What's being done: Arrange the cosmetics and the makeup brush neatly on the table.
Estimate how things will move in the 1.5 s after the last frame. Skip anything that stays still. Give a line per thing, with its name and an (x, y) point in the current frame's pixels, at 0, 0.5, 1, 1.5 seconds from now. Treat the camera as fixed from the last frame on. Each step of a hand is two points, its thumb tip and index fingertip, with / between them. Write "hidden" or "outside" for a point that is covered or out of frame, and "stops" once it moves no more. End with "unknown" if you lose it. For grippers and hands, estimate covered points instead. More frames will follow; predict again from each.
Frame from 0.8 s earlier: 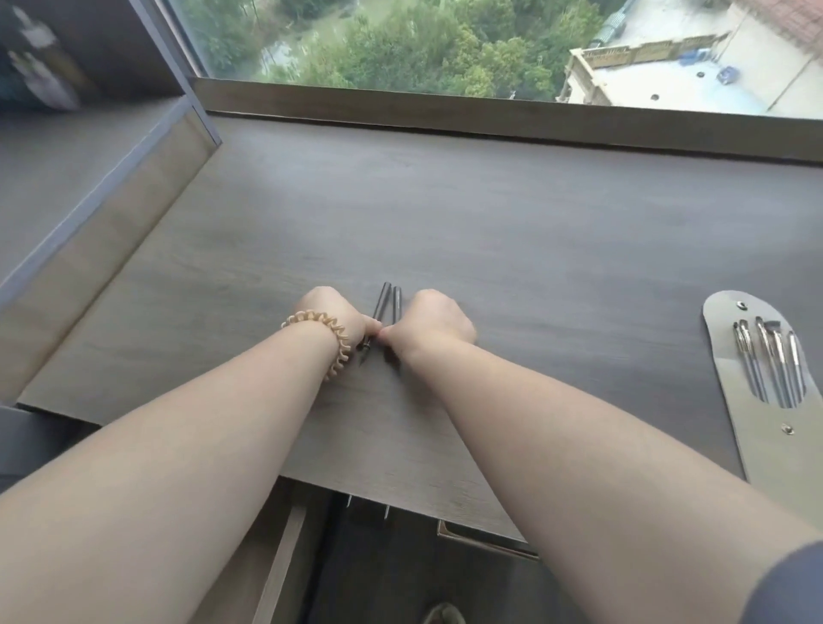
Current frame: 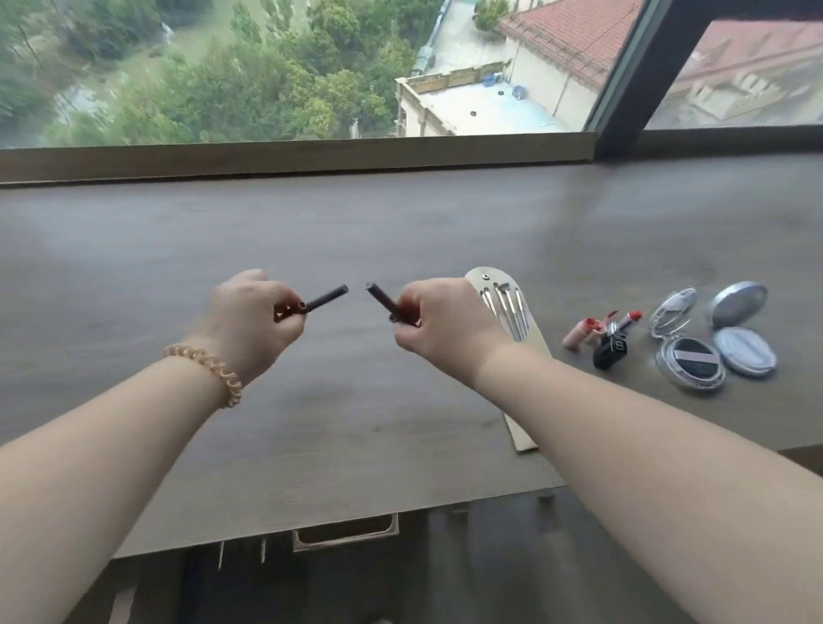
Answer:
slim dark eyebrow pencil: (309, 306) (455, 371) (465, 370) (460, 365)
slim dark eyebrow pencil: (392, 306) (493, 382) (492, 379) (483, 363)
left hand: (300, 310)/(302, 310) (430, 357)/(428, 368) (447, 359)/(439, 340) (462, 346)/(442, 332)
right hand: (403, 320)/(403, 326) (510, 349)/(504, 369) (504, 361)/(492, 367) (489, 397)/(494, 393)

